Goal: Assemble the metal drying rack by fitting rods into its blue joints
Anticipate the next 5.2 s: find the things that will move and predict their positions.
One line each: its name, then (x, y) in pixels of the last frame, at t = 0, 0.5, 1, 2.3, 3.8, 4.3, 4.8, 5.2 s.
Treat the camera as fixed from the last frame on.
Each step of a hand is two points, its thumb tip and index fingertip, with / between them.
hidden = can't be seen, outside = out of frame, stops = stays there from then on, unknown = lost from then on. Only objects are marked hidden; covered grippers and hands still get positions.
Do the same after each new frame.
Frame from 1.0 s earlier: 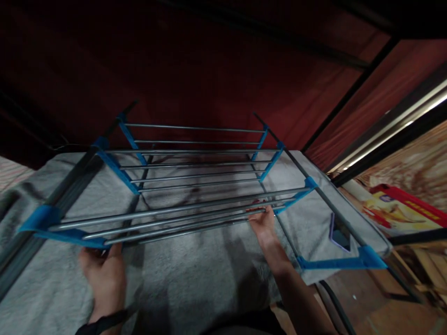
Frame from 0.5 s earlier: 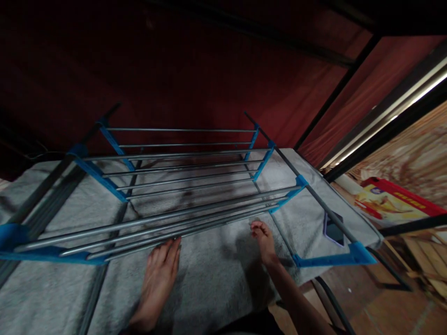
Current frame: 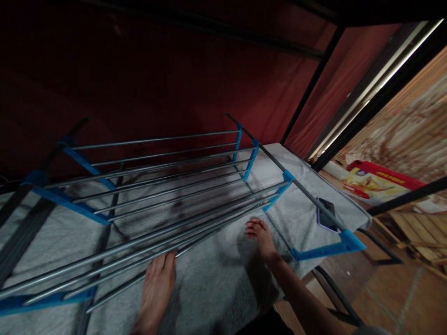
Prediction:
metal drying rack with blue joints: (178, 195) (178, 195) (178, 195) (180, 194) (194, 207) (179, 199) stops
thin metal rod: (189, 248) (187, 250) (188, 249) (189, 252) (192, 279) stops
left hand: (172, 262)/(176, 253) (176, 265)/(179, 258) (173, 265)/(180, 257) (175, 266)/(180, 258) (94, 302)/(82, 296) (91, 299)/(93, 298) (94, 297)/(92, 301) (96, 302)/(76, 297)
right hand: (252, 223)/(252, 222) (251, 221)/(251, 221) (250, 220)/(250, 222) (270, 222)/(270, 215) (268, 217)/(270, 215) (266, 214)/(268, 214) (265, 214)/(266, 214) (267, 219)/(265, 214)

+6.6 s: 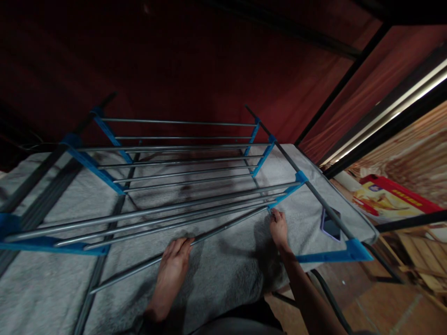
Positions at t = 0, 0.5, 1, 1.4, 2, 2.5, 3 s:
metal drying rack with blue joints: (190, 181) (190, 181) (190, 182) (190, 182) (197, 190) stops
thin metal rod: (191, 242) (192, 240) (193, 239) (193, 238) (198, 237) (201, 232) (207, 227)
left hand: (189, 248)/(195, 240) (190, 247)/(196, 239) (191, 246)/(196, 239) (192, 245)/(197, 238) (192, 243)/(198, 235) (193, 239)/(200, 229) unknown
right hand: (273, 218)/(270, 210) (273, 218)/(270, 210) (273, 218)/(270, 210) (273, 217)/(270, 210) (261, 229)/(260, 221) (228, 228)/(227, 226) (228, 224)/(227, 223)

